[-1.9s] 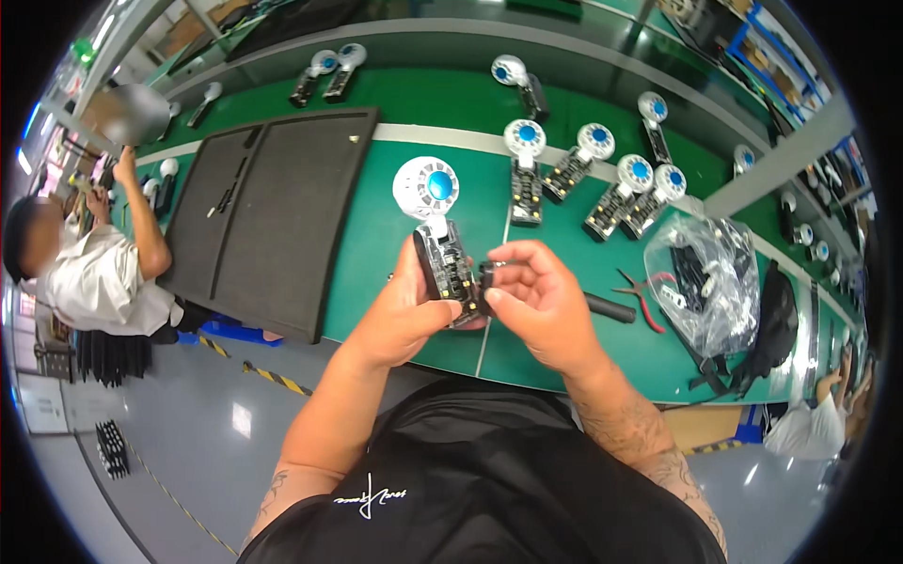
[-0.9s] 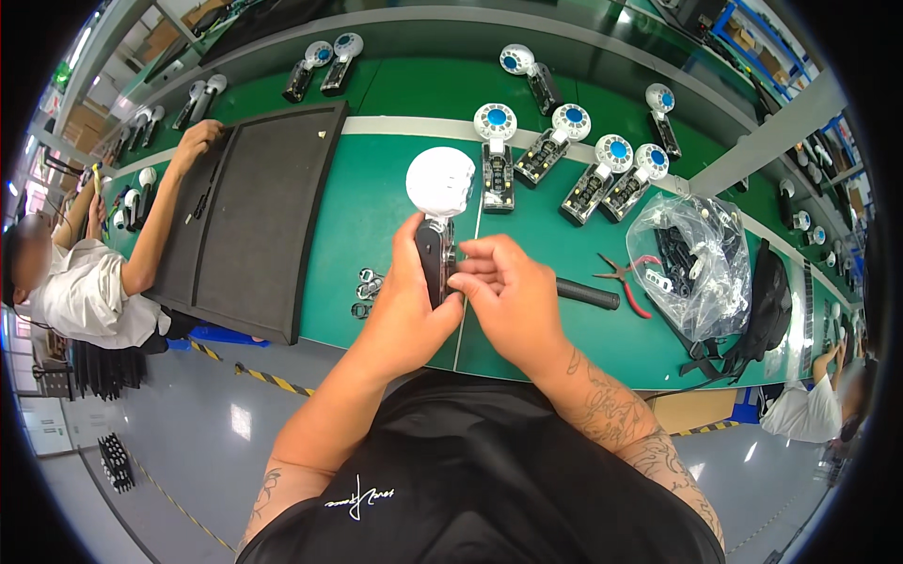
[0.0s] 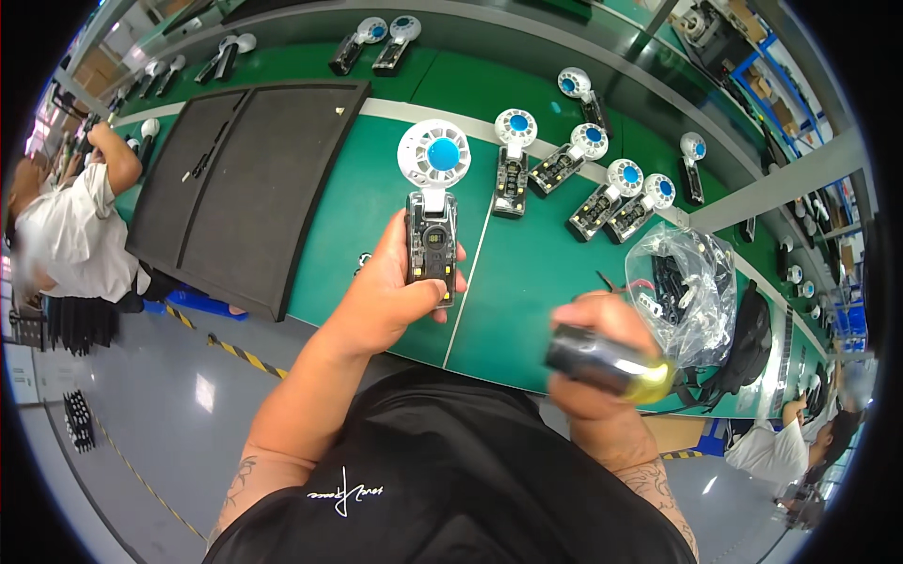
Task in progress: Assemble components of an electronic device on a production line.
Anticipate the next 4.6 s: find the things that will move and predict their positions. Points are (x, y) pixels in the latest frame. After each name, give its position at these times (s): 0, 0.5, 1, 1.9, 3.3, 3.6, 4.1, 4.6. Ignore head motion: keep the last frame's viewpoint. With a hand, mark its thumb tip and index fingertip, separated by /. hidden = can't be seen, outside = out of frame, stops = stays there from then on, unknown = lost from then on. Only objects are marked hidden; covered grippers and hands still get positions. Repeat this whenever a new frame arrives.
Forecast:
handheld fan with white head: (432, 213) (434, 214) (429, 225) (430, 216) (447, 219) (451, 219) (459, 228) (451, 237)
black plastic button cover: (435, 254) (437, 256) (435, 265) (436, 255) (450, 263) (452, 261) (457, 274) (446, 270)
small mallet with yellow and black head: (604, 358) (577, 349) (522, 302) (622, 323) (517, 293) (510, 280) (512, 261) (532, 283)
left hand: (436, 288)/(441, 211) (437, 291)/(439, 218) (427, 307)/(434, 211) (421, 309)/(433, 209) (423, 237)/(451, 219) (411, 226)/(454, 220) (414, 227)/(462, 228) (430, 237)/(458, 224)
right hand: (543, 315)/(555, 277) (520, 301)/(502, 263) (503, 297)/(479, 257) (514, 311)/(499, 272) (519, 311)/(498, 269) (523, 304)/(510, 270) (524, 285)/(513, 248) (524, 299)/(520, 251)

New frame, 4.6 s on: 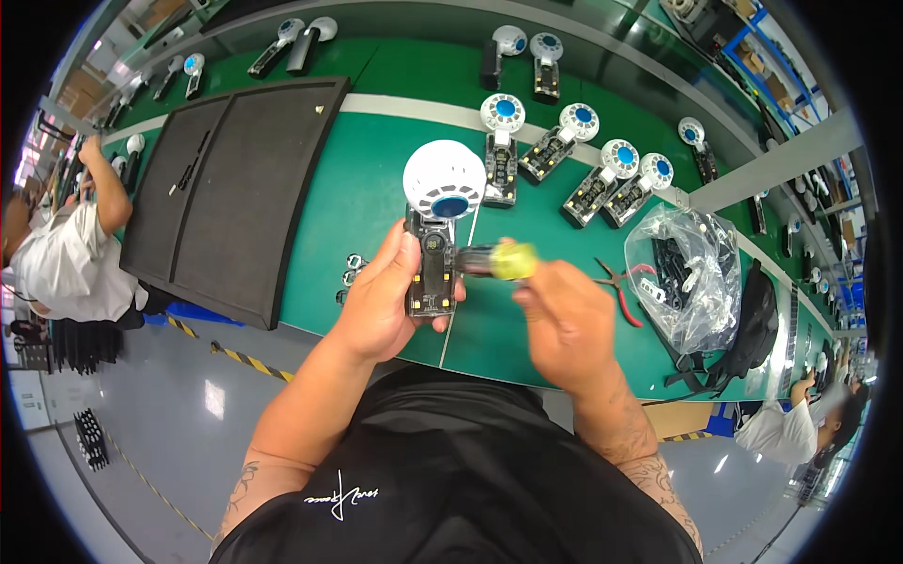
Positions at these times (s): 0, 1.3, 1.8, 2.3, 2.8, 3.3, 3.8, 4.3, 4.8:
handheld fan with white head: (437, 228) (435, 213) (412, 222) (400, 215) (413, 205) (409, 205) (663, 148) (630, 56) (654, 105)
black plastic button cover: (435, 264) (438, 254) (419, 258) (407, 247) (415, 244) (398, 248) (444, 171) hidden hidden
small mallet with yellow and black head: (525, 272) (516, 258) (515, 292) (534, 272) (532, 267) (531, 261) (540, 267) stops
handheld fan with white head and black back: (310, 45) (310, 45) (310, 45) (310, 45) (310, 45) (310, 45) (310, 45) (310, 45) (507, 24)
left hand: (415, 230)/(445, 214) (437, 307)/(446, 218) (422, 264)/(424, 196) (414, 280)/(418, 204) (417, 262)/(433, 202) (402, 268)/(421, 207) (449, 170)/(456, 140) (517, 72)/(520, 51) (431, 77)/(440, 42)
right hand: (518, 290)/(511, 240) (538, 307)/(524, 267) (517, 302)/(500, 271) (520, 266)/(511, 245) unknown

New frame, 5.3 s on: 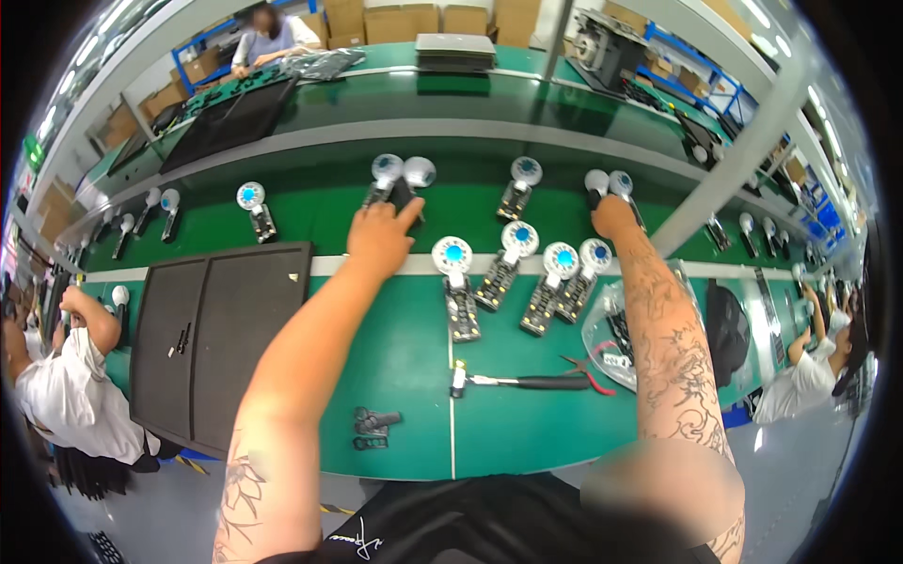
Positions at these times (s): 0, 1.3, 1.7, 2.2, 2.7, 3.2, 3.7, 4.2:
handheld fan with white head: (457, 288) (457, 288) (457, 288) (436, 288) (257, 385) (322, 373) (331, 358) (345, 353)
black plastic button cover: hidden hidden hidden hidden (382, 416) (393, 396) (406, 390) (406, 386)
handheld fan with white head and black back: (598, 195) (635, 222) (635, 222) (635, 222) (635, 222) (635, 222) (635, 222) hidden
handheld fan with white head and black back: (409, 186) (473, 205) stops
left hand: (406, 236)/(412, 202) (405, 282)/(415, 246) (350, 418)/(347, 379) (363, 419)/(352, 388) (289, 404)/(279, 374) (351, 409)/(334, 388) (356, 395)/(347, 381) (364, 392)/(354, 376)
right hand: (596, 211)/(603, 214) (575, 266)/(584, 251) (523, 374)/(521, 348) (440, 332)/(457, 293) (401, 423)/(383, 401) (411, 407)/(400, 394) (420, 398)/(410, 384) (419, 390)/(408, 377)

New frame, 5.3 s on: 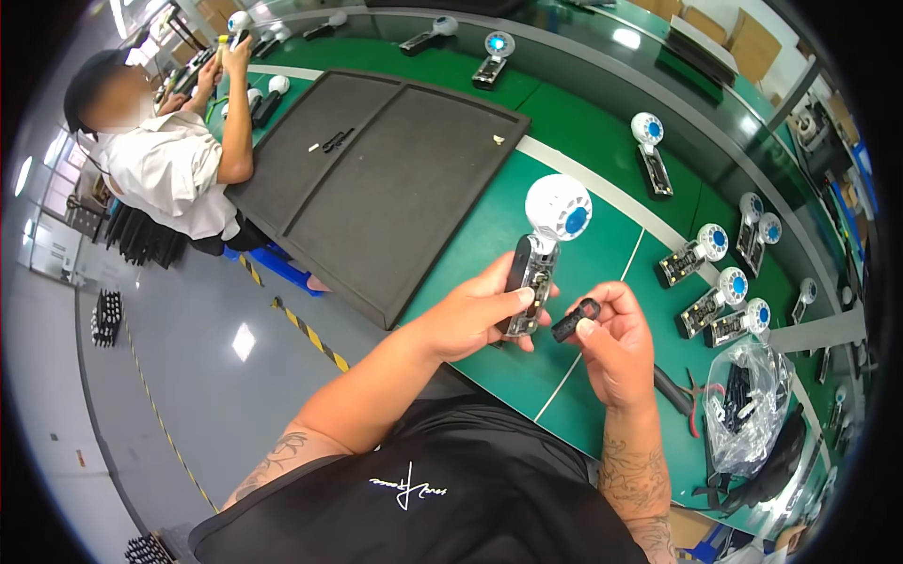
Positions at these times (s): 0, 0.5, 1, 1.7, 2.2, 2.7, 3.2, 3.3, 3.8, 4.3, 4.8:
small mallet with yellow and black head: (641, 358) (641, 358) (643, 357) (595, 323) (667, 406) (658, 389) (614, 339) (598, 324) (632, 362) stops
handheld fan with white head: (542, 254) (565, 255) (561, 259) (573, 257) (565, 247) (565, 269) (590, 283) (591, 281) (589, 302) (602, 290) (632, 301)
black plastic button cover: (574, 320) (555, 299) (531, 289) (544, 296) (537, 284) (534, 302) (553, 314) (556, 307) (546, 325) (555, 307) (566, 314)
left hand: (526, 303)/(537, 253) (534, 333)/(549, 266) (526, 325)/(544, 264) (538, 331)/(555, 273) (531, 328)/(547, 269) (523, 343)/(550, 256) (543, 336)/(568, 271) (550, 323)/(572, 271) (543, 322)/(573, 282) (549, 320)/(576, 273) (562, 331)/(583, 280)
right hand: (577, 325)/(588, 293) (551, 321)/(566, 289) (604, 335)/(612, 307) (588, 343)/(587, 314) (583, 341)/(583, 306) (588, 352)/(582, 314) (597, 334)/(598, 298) (601, 337)/(602, 305) (618, 351)/(620, 332) stops

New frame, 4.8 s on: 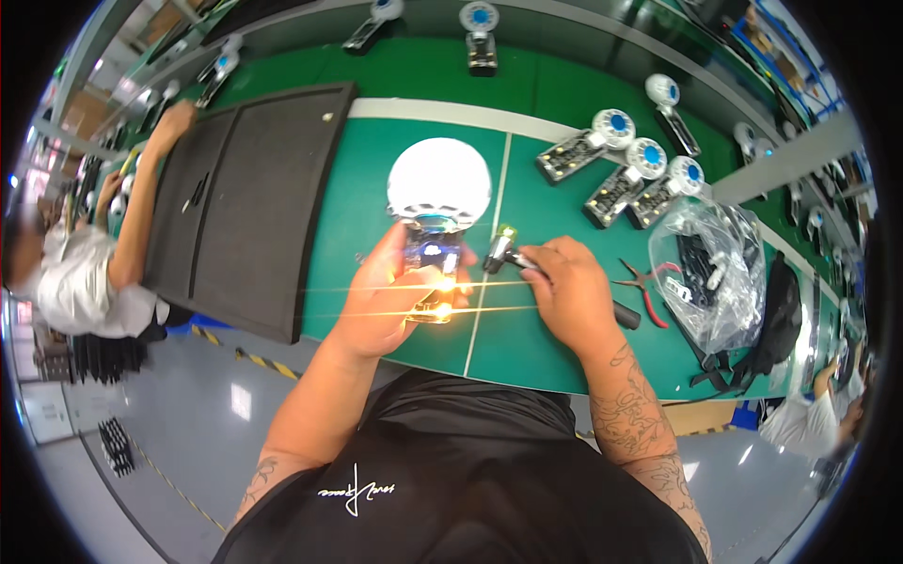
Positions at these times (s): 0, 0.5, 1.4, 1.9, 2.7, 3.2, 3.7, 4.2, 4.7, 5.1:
handheld fan with white head: (435, 230) (462, 171) (460, 42) stops
handheld fan with white head: (586, 145) (586, 145) (586, 145) (586, 145) (586, 145) (589, 141) (609, 132) (503, 150) (459, 215) (481, 213)
black plastic button cover: (432, 262) (415, 224) hidden hidden hidden hidden hidden hidden hidden hidden
black plastic button cover: hidden hidden (392, 224) (547, 278) (643, 270) (652, 297) (636, 300) (633, 296) (493, 262) (485, 260)
left hand: (431, 283)/(440, 219) (417, 221)/(425, 189) (370, 226)/(385, 195) (520, 256)/(554, 239) (251, 188)/(233, 169) (561, 182)/(531, 165) (590, 158)/(568, 147) (476, 205)/(503, 182) (477, 310)/(462, 219) (491, 302)/(470, 212)
right hand: (531, 276)/(526, 253) (517, 279)/(514, 254) (523, 283)/(518, 252) (556, 274)/(531, 249) (646, 284)/(638, 237) (655, 308)/(656, 261) (635, 317)/(646, 268) (627, 315)/(639, 261) (499, 278)/(505, 228) (486, 285)/(489, 246)

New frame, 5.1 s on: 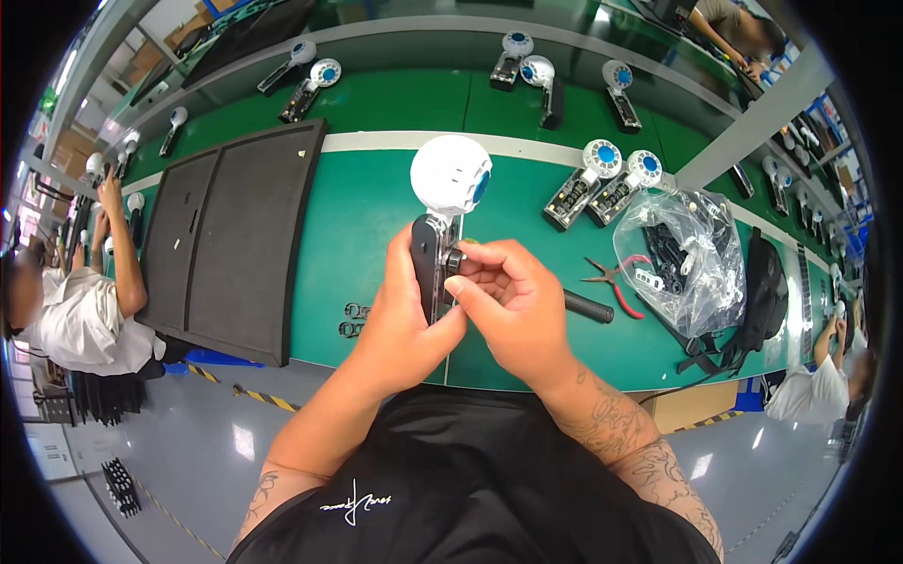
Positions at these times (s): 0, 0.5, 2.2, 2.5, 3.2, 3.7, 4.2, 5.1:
small mallet with yellow and black head: (576, 303) (576, 303) (518, 270) (572, 324) (590, 345) (563, 199) (500, 300) (582, 359)
handheld fan with white head: (443, 226) (421, 233) (432, 223) (437, 229) (419, 240) (481, 260) (430, 226) (419, 231)
black plastic button cover: (453, 269) (427, 282) (436, 279) (441, 277) (431, 284) (473, 310) (436, 274) (435, 283)
left hand: (463, 308)/(437, 227) (438, 321)/(440, 241) (447, 323)/(440, 238) (450, 316)/(444, 234) (411, 251)/(448, 253) (476, 320)/(486, 283) (445, 298)/(448, 245) (434, 318)/(425, 234)
right hand: (456, 292)/(456, 256) (500, 274)/(499, 238) (528, 305)/(507, 264) (542, 326)/(529, 285) (552, 337)/(558, 288) (538, 222)/(535, 192) (513, 299)/(479, 259) (521, 340)/(515, 301)

